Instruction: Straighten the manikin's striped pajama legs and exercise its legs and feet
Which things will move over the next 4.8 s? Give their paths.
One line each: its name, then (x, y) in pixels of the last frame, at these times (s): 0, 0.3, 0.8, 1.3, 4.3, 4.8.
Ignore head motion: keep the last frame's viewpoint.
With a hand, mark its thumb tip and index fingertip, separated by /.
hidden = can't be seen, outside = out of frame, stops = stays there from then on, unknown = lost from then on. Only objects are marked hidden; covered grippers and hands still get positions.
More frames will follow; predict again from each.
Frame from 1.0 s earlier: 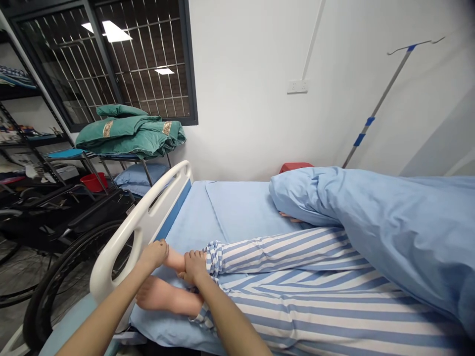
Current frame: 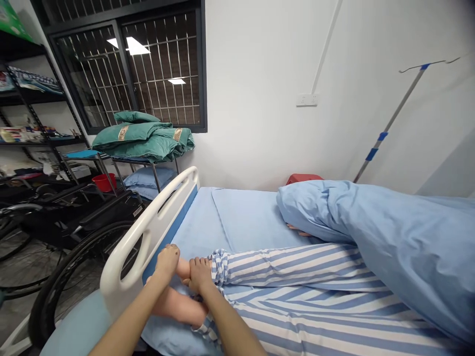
manikin's left foot: (171, 304) (171, 304) (171, 304) (171, 304) (166, 306) (162, 310)
left hand: (172, 250)/(173, 250) (170, 251)/(171, 250) (176, 246)/(178, 250) (173, 248)/(175, 248) (162, 265)/(158, 272) (151, 289)/(149, 280)
right hand: (185, 281)/(192, 265) (184, 281)/(191, 266) (184, 280)/(192, 265) (184, 279)/(192, 266) (177, 328)/(182, 299) (175, 331)/(181, 300)

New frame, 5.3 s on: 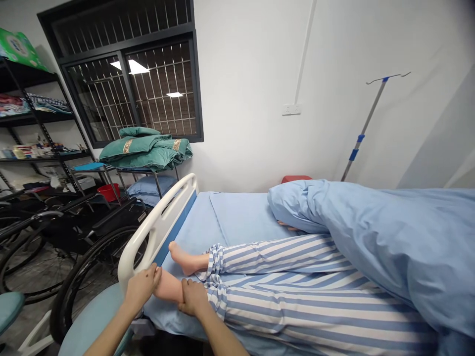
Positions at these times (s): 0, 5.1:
manikin's left foot: (167, 287) (167, 276)
left hand: (157, 272)/(157, 269) (171, 251)/(175, 261)
right hand: (181, 307)/(184, 285) (187, 273)/(191, 254)

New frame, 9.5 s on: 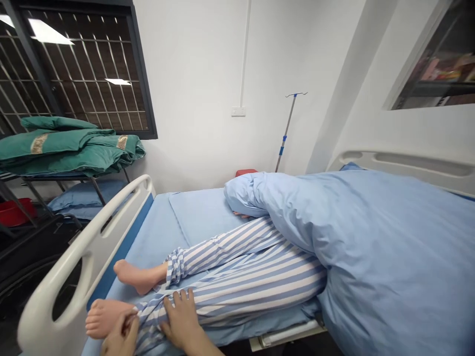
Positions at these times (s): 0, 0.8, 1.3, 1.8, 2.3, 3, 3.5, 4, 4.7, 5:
blue and white striped pajama pants: (237, 272) (235, 276) (237, 272) (238, 263) (242, 262) (242, 260) (244, 262) (240, 265) stops
left hand: (146, 304)/(145, 301) (156, 280)/(159, 269) (166, 254)/(168, 258) (162, 263)/(163, 264) (166, 253)/(168, 258) (182, 237)/(184, 245) (200, 231)/(200, 240) (218, 233)/(219, 240) (170, 245)/(170, 255) (169, 251)/(171, 257)

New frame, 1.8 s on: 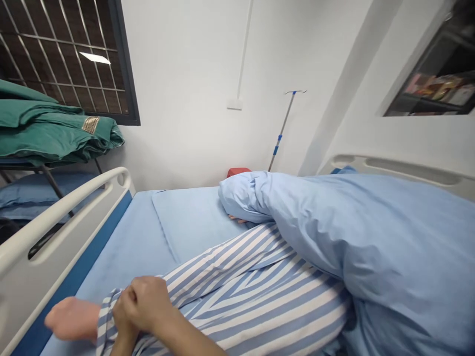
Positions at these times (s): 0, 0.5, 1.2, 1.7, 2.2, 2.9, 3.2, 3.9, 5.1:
blue and white striped pajama pants: (241, 291) (245, 287) (247, 285) (250, 286) (245, 286) (242, 295) (241, 294) (243, 286) (243, 295)
left hand: (135, 294)/(137, 294) (141, 281)/(144, 286) (165, 256)/(168, 268) (191, 247)/(191, 260) (215, 248)/(215, 257) (147, 270)/(146, 284) (146, 278)/(148, 285) (173, 253)/(177, 263) (168, 261)/(164, 277)
right hand: (127, 298)/(132, 300) (148, 272)/(147, 281) (169, 257)/(166, 266) (198, 244)/(198, 257) (226, 238)/(226, 248) (227, 239)/(224, 247) (209, 243)/(209, 251) (184, 255)/(185, 267) (230, 237)/(226, 240)

